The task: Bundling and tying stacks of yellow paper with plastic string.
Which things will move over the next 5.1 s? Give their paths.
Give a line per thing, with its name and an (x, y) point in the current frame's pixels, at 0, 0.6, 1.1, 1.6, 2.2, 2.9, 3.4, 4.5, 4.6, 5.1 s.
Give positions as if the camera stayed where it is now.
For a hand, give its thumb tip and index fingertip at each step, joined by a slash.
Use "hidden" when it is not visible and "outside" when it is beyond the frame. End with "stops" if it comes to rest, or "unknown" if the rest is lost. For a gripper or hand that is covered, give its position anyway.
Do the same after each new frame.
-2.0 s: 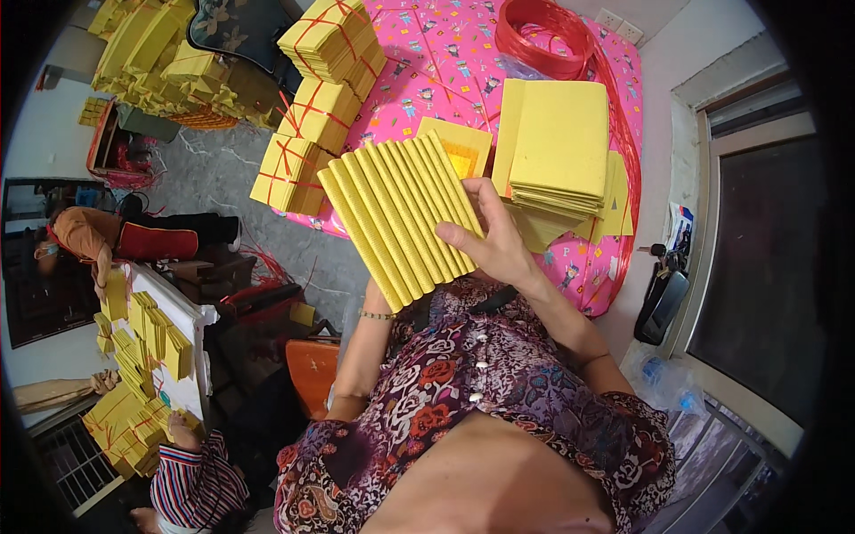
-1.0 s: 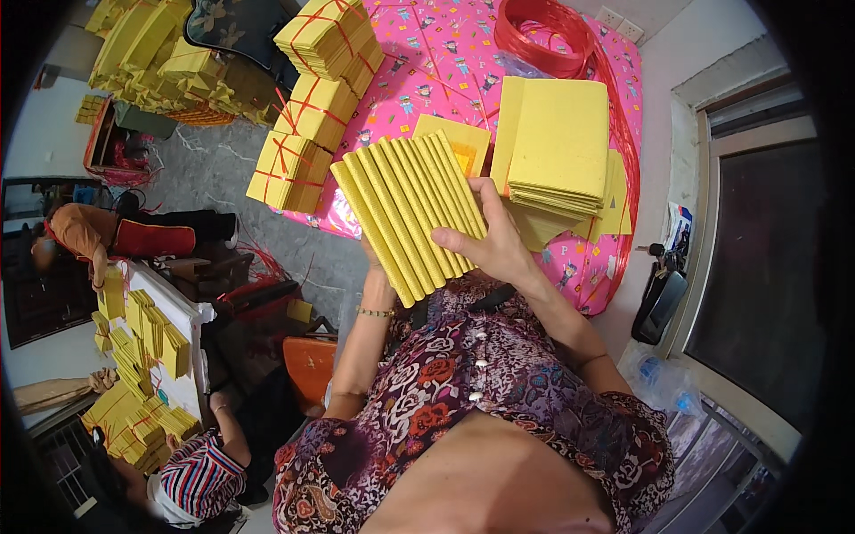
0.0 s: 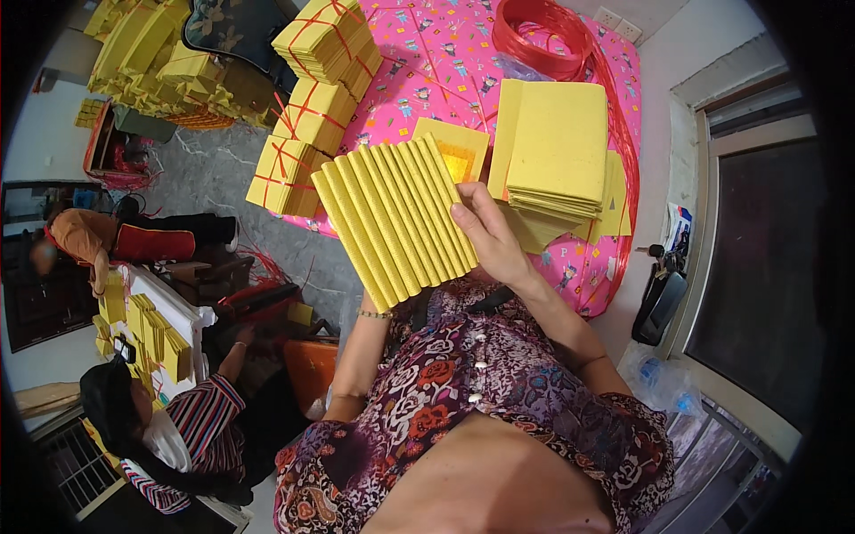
stack of folded yellow paper: (394, 218) (397, 217) (400, 219) (407, 216) (396, 211) (408, 213) (411, 207) (360, 258) (359, 247) (384, 185)
single folded yellow paper: hidden hidden hidden hidden hidden hidden (424, 196) (349, 191) (357, 201) (357, 201)
right hand: (455, 207)/(446, 199) (441, 221)/(448, 196) (438, 227)/(450, 196) (432, 235)/(453, 193) (422, 233)/(435, 205) (437, 221)/(442, 204) (454, 197)/(446, 192) (369, 188)/(371, 169) (381, 188)/(377, 176) (412, 259)/(456, 183)

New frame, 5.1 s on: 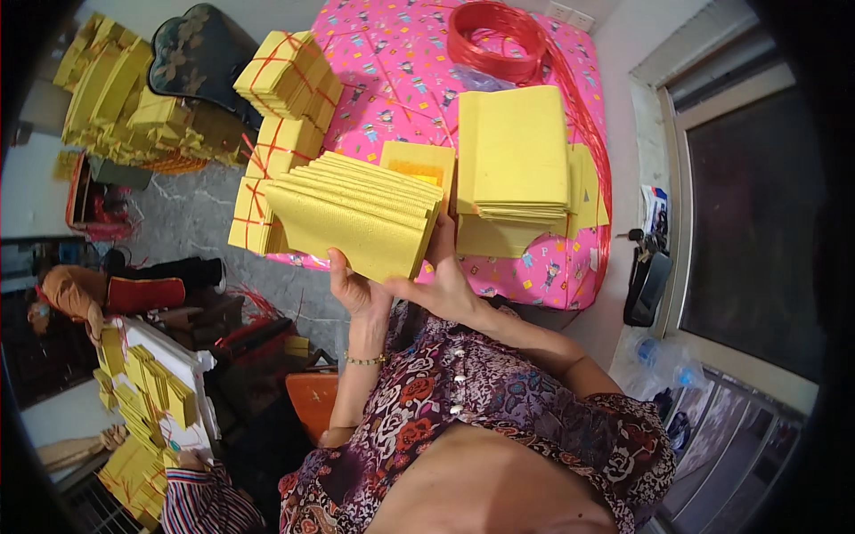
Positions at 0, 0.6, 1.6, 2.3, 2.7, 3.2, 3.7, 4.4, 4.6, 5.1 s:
stack of folded yellow paper: (355, 216) (381, 201) (479, 123) (496, 132) (514, 134) (508, 126) (521, 138) (509, 134) (533, 142) (514, 139)
left hand: (328, 252)/(345, 218) (239, 206)/(286, 173) (439, 106)/(451, 106) (477, 107)/(483, 114) (494, 115)/(487, 121) (449, 83)/(482, 88) unknown
right hand: (391, 285)/(424, 205) (448, 194)/(437, 159) (508, 66)/(507, 80) (521, 75)/(515, 82) (577, 147)/(561, 121) (583, 144)/(575, 114) (570, 172)/(573, 125) (562, 176)/(565, 138) (582, 172)/(561, 145) (569, 171)/(547, 141)

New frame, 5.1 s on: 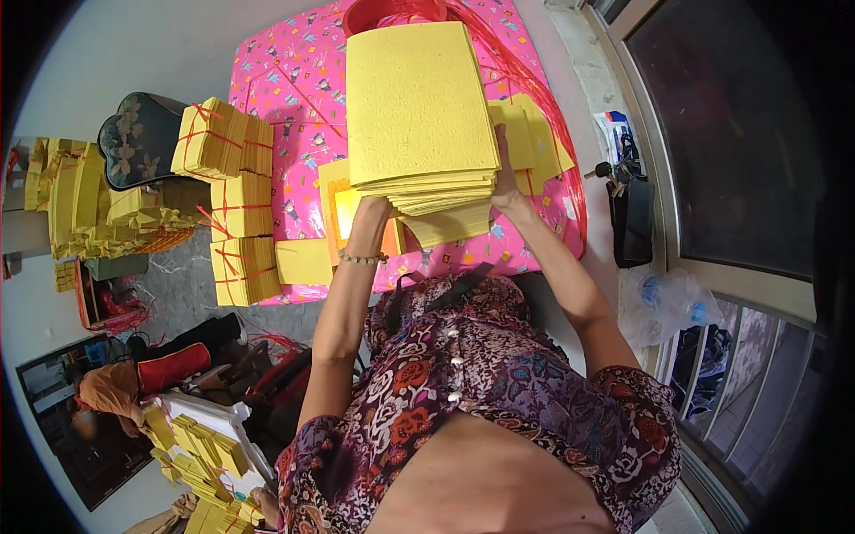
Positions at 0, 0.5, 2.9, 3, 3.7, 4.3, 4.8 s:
stack of folded yellow paper: (421, 113) (401, 120) (398, 138) (397, 138) (404, 137) (408, 139) (393, 136)
right hand: (487, 121)/(459, 99) (477, 134)/(458, 96) (433, 206)/(462, 115) (432, 206)/(462, 115) (440, 196)/(475, 113) (444, 195)/(478, 115) (530, 136)/(526, 119)

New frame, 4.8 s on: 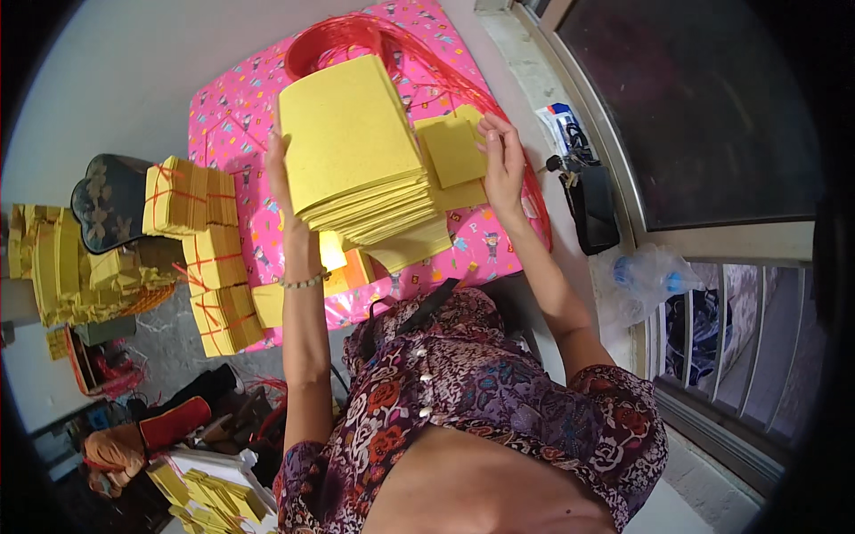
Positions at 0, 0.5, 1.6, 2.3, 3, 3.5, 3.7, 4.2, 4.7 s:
stack of folded yellow paper: (354, 147) (358, 152) (372, 152) (372, 149) (370, 151) (374, 150) (375, 149) (379, 148) (382, 144)
length of red plastic string: hidden (519, 203) (223, 27) (352, 122) (367, 126) (365, 136) (364, 135) (368, 136) (373, 132)
left hand: (263, 137)/(302, 113) (306, 165)/(273, 95) (334, 140)/(343, 132) (313, 133)/(336, 108) (299, 140)/(312, 109) (301, 148)/(313, 120) (298, 151)/(308, 118) (292, 169)/(322, 149) (303, 177)/(332, 174)
right hand: (490, 133)/(486, 117) (482, 183)/(494, 179) (273, 10)/(296, 16) (393, 91)/(402, 82) (454, 93)/(431, 99) (444, 125)/(432, 138) (435, 132)/(425, 145) stops

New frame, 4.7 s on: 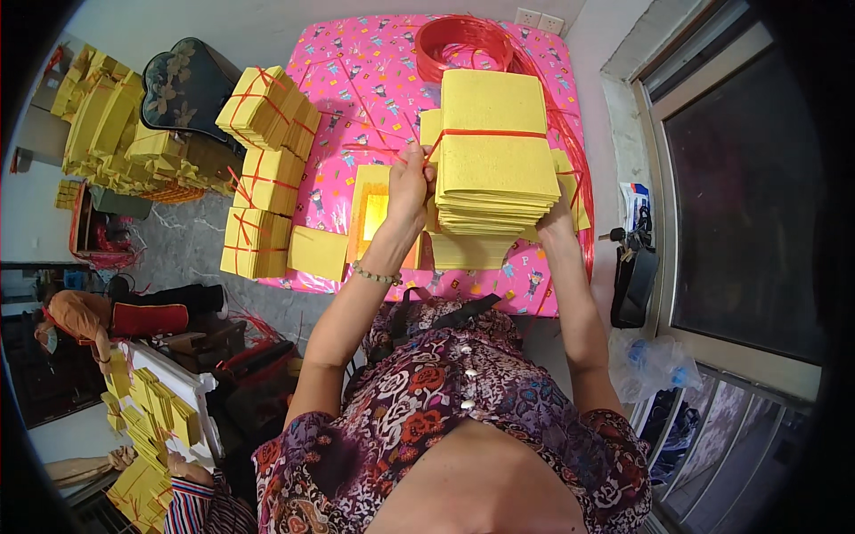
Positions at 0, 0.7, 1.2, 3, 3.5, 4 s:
stack of folded yellow paper: (496, 147) (498, 147) (518, 150) (455, 146) (451, 144) (465, 166)
length of red plastic string: (492, 132) (494, 128) (514, 133) (453, 126) (450, 129) (468, 172)
left hand: (410, 142)/(438, 153) (437, 153)/(443, 167) (441, 153)/(452, 161) unknown
right hand: (541, 163)/(528, 165) (537, 165)/(530, 162) (556, 171)/(542, 161) (514, 150)/(506, 157) (524, 149)/(514, 154) (538, 158)/(518, 153)

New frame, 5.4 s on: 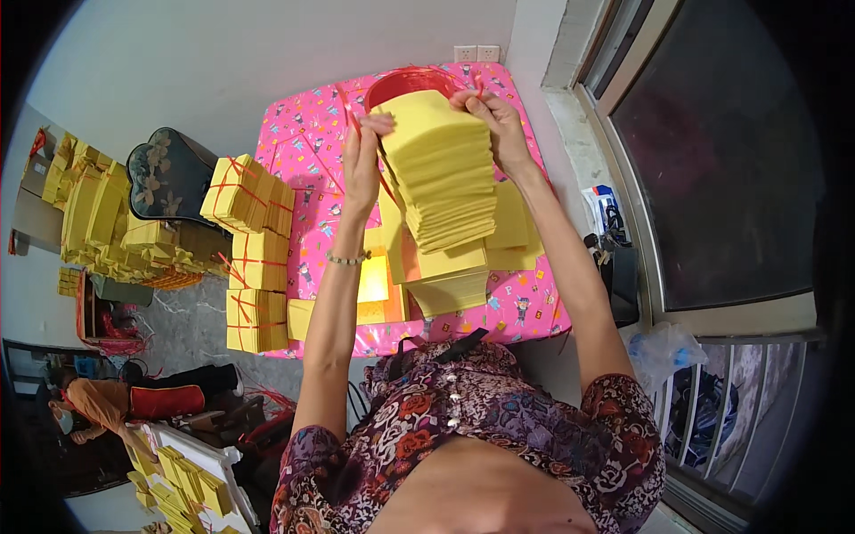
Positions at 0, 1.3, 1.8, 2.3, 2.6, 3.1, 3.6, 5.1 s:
stack of folded yellow paper: (436, 167) (452, 207) (453, 190) (450, 190) (453, 187) (452, 188) (454, 189) (429, 194)
length of red plastic string: (358, 120) (335, 128) (455, 136) (457, 140) (459, 148) (455, 153) (454, 156) (421, 174)
left hand: (368, 126)/(387, 132) (454, 144)/(457, 134) (435, 114)/(445, 136) (435, 132)/(439, 126) (428, 141)/(432, 126) (418, 154)/(422, 145) unknown
right hand: (472, 100)/(457, 100) (334, 137)/(326, 147) (485, 138)/(486, 140) (507, 126)/(504, 141) (521, 145)/(519, 156) (515, 151)/(514, 160) (530, 143)/(526, 153) (468, 269)/(461, 267)

